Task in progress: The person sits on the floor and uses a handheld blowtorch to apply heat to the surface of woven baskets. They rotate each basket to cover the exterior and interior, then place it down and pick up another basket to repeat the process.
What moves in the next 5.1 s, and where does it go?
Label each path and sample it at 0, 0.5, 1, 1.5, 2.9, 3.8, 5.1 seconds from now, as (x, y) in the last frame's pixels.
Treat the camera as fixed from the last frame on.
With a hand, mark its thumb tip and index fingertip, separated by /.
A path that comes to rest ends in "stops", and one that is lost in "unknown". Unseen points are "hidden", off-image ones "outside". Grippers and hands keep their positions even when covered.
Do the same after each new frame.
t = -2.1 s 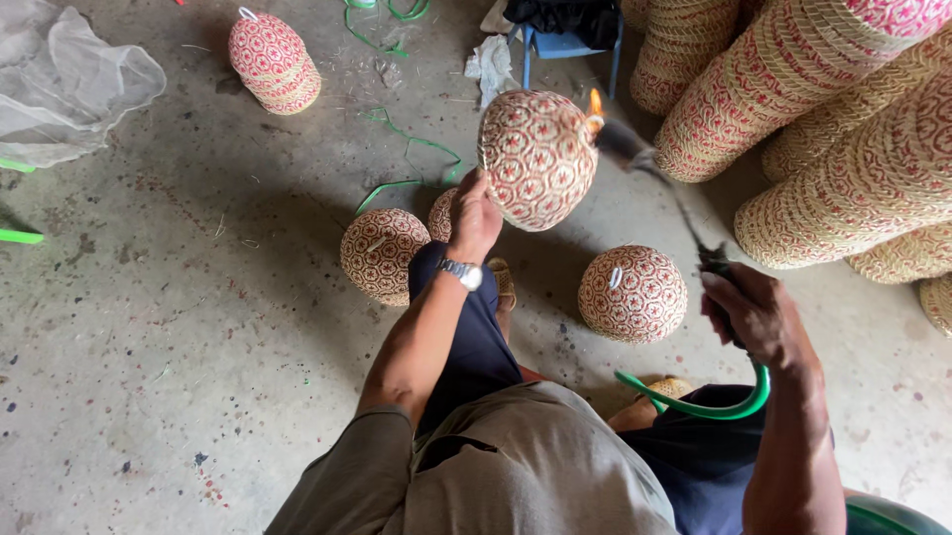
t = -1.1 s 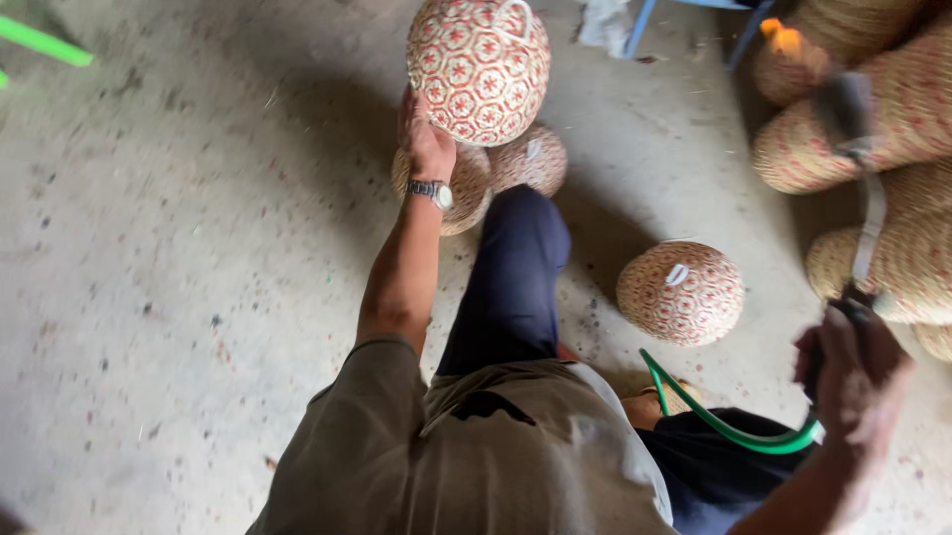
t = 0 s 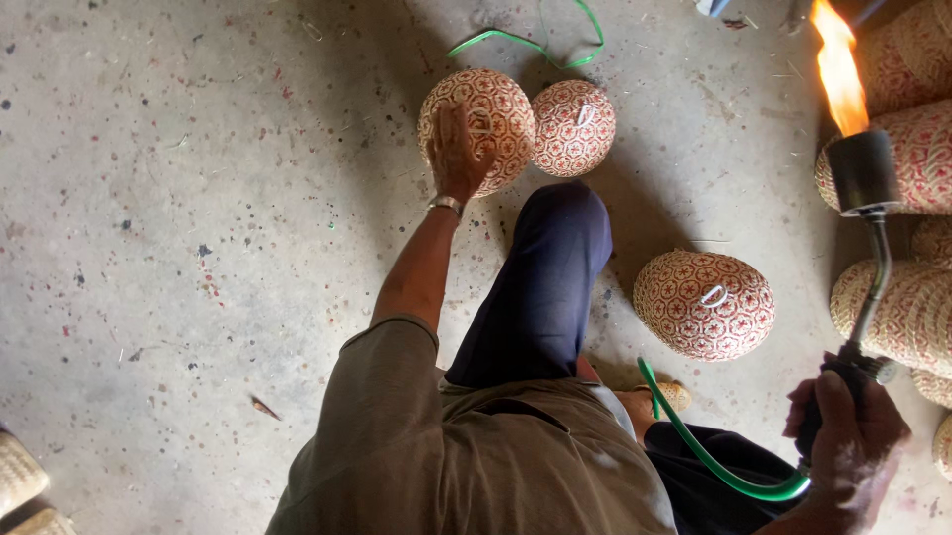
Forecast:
gas blowtorch with green hose: (875, 290) (837, 302) (789, 258) (774, 241) (917, 379) (951, 401) hidden
red-patterned woven dome basket: (573, 128) (573, 128) (564, 119) (586, 95) (801, 202) (821, 292) (781, 260)
left hand: (503, 145)/(457, 98) (566, 142)/(577, 124) (561, 152)/(554, 123) (562, 101)/(562, 73) (750, 31)/(764, 35) (737, 140)/(748, 134) (669, 191)/(683, 196)
right hand: (827, 376)/(815, 373) (782, 361)/(764, 368) (771, 299)/(754, 320) (754, 286)/(740, 304) (896, 446)/(868, 464) (951, 483)/(909, 472) unknown

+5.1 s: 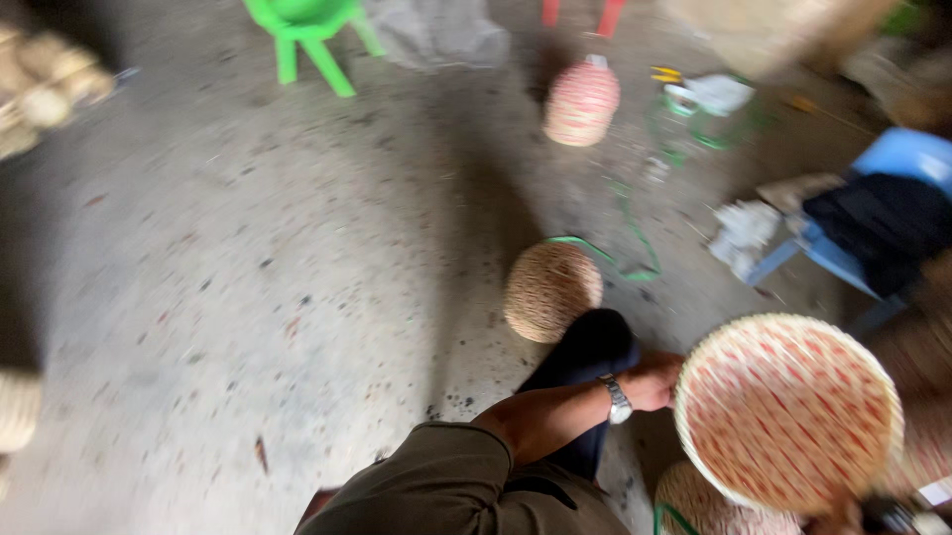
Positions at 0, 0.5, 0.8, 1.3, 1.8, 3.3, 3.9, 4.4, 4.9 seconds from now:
gas blowtorch with green hose: hidden hidden hidden (745, 375) (724, 403) (826, 469) (839, 462) (757, 435) (906, 456)
red-patterned woven dome basket: (788, 412) (712, 381) (719, 359) (730, 303) (727, 289) (725, 293) (722, 323) (739, 354) (699, 390)
left hand: (700, 358)/(713, 370) (686, 382)/(698, 377) (677, 375)/(686, 383) (647, 326)/(656, 298) (655, 322)/(654, 286) (656, 285)/(657, 269) (667, 302)/(668, 283) (669, 334)/(672, 334) (671, 321)/(672, 328)

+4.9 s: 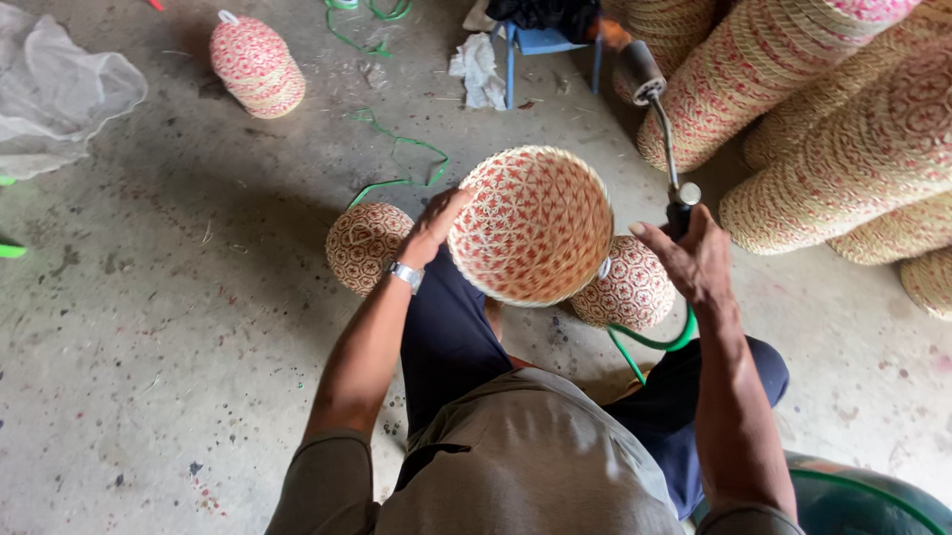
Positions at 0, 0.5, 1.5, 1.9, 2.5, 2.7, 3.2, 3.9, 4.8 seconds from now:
gas blowtorch with green hose: (669, 152) (662, 157) (596, 218) (641, 236) (655, 234) (661, 229) (658, 235) (653, 229) (650, 219)
red-patterned woven dome basket: (530, 226) (550, 223) (493, 133) (481, 131) (487, 159) (489, 161) (512, 161) (507, 173) (465, 154)
left hand: (470, 192)/(479, 193) (492, 260)/(462, 223) (455, 191)/(446, 186) (417, 159)/(427, 156) (428, 121)/(417, 115) (439, 118)/(427, 101) (489, 114)/(487, 86) (488, 151)/(495, 138) (383, 160)/(402, 146)
right hand: (635, 227)/(671, 227) (632, 218)/(650, 224) (615, 270)/(620, 284) (658, 293)/(656, 316) (679, 282)/(675, 305) (685, 280)/(679, 300) (684, 292)/(678, 314) (674, 276)/(675, 304) (689, 270)/(684, 293)

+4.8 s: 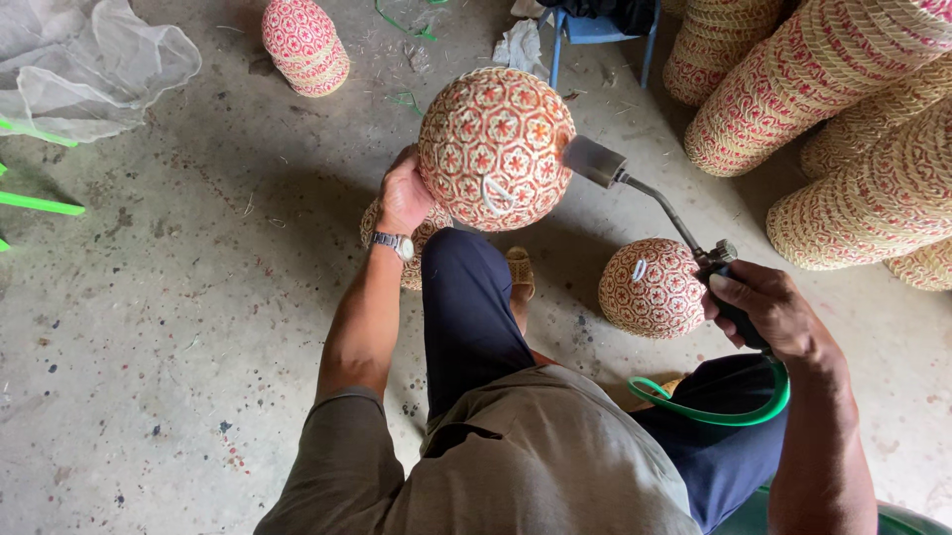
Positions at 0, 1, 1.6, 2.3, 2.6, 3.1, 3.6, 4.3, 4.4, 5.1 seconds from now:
gas blowtorch with green hose: (680, 224) (712, 205) (645, 235) (698, 176) (677, 234) (641, 235) (730, 202) (717, 189) (709, 190) (781, 226)
red-patterned woven dome basket: (495, 149) (500, 134) (510, 133) (523, 140) (514, 134) (496, 121) (394, 222) (406, 228) (408, 227) (398, 227)
left hand: (414, 150)/(434, 137) (411, 122)/(427, 115) (447, 144)/(453, 142) (450, 134)/(462, 131) (447, 137)/(455, 136) (427, 152)/(436, 144) (347, 253)/(353, 241) (444, 238)/(409, 207) (429, 226)/(422, 203) (420, 213)/(376, 176)
right hand: (717, 278)/(710, 301) (749, 263)/(736, 276) (685, 285)/(690, 308) (730, 241)/(728, 267) (709, 273)/(717, 306) (679, 273)/(686, 299) (740, 276)/(736, 288) (730, 271)/(726, 279) (724, 271)/(722, 283) (769, 297)/(763, 297)

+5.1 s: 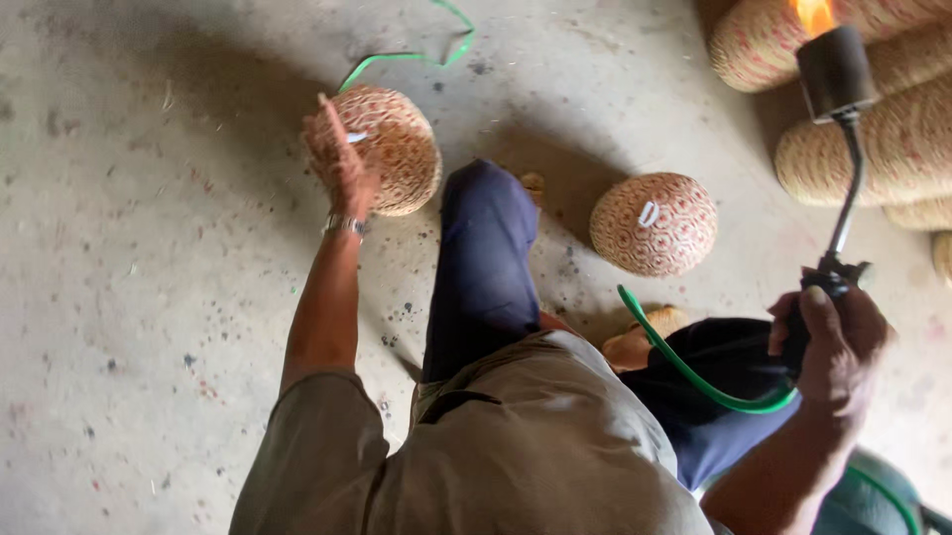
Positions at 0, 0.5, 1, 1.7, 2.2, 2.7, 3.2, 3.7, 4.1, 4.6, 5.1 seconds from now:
gas blowtorch with green hose: (848, 205) (880, 260) (877, 273) (770, 269) (781, 274) (854, 253) (825, 254) (856, 211) (875, 185) (790, 233) (690, 227)
red-patterned woven dome basket: (654, 223) (684, 207) (709, 152) (630, 59) (613, 77) (601, 107) (603, 122) (633, 167) (671, 257) (646, 221) (634, 154)
left hand: (386, 144)/(322, 97) (662, 209)/(641, 196) (658, 126)/(654, 124) (550, 12)/(546, 23) outside outside/(530, 10) (518, 64)/(535, 63) (568, 159)/(597, 148) (571, 153)/(582, 127) (571, 195)/(577, 187) (566, 187)/(548, 145)
right hand: (814, 292)/(803, 284) (814, 322)/(819, 309) (819, 329)/(810, 325) (770, 342)/(758, 359) (778, 355)/(769, 372) (844, 348)/(828, 369) (825, 335)/(805, 354) (748, 278)/(754, 285) (772, 262)/(789, 269) (761, 305)/(743, 317) (681, 302)/(689, 309)

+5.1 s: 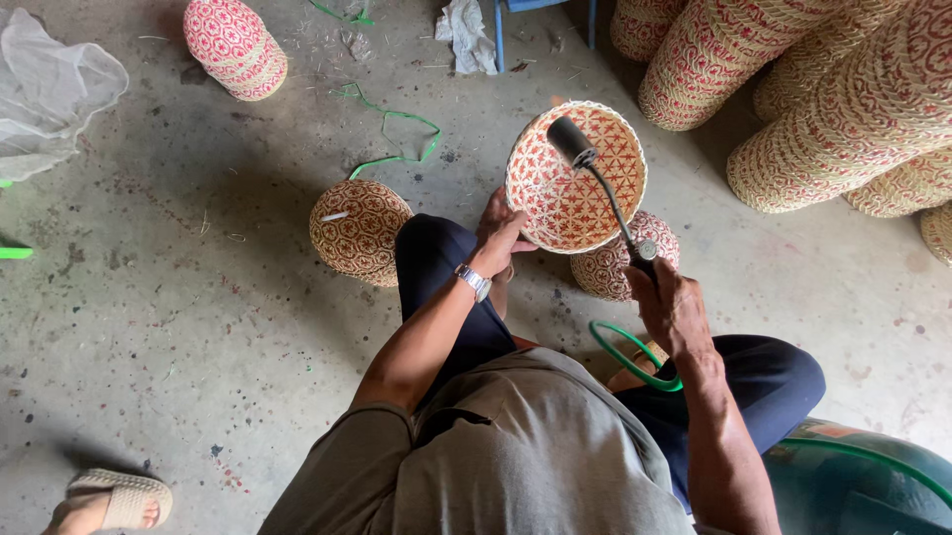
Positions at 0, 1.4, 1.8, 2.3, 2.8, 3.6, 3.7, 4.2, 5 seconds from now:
gas blowtorch with green hose: (617, 213) (745, 162) (755, 126) (682, 175) (597, 206) (619, 206) (595, 190) (673, 223) (676, 219)
red-patterned woven dome basket: (576, 177) (580, 155) (621, 211) (565, 184) (545, 161) (519, 145) (532, 146) (519, 120) (518, 139)
left hand: (526, 213)/(507, 185) (553, 236)/(561, 224) (498, 189)/(518, 175) (504, 216)/(518, 207) (505, 217)/(484, 185) (492, 211)/(461, 179) (496, 212)/(470, 179) (456, 149)/(447, 125) (461, 115)/(447, 103)
right hand: (626, 278)/(640, 287) (664, 224)/(689, 235) (697, 210)/(725, 221) (673, 240)/(671, 246) (603, 259)/(615, 260) (623, 260)/(636, 268) (604, 248)/(617, 251) (677, 280)/(676, 305) (689, 274)/(684, 297)

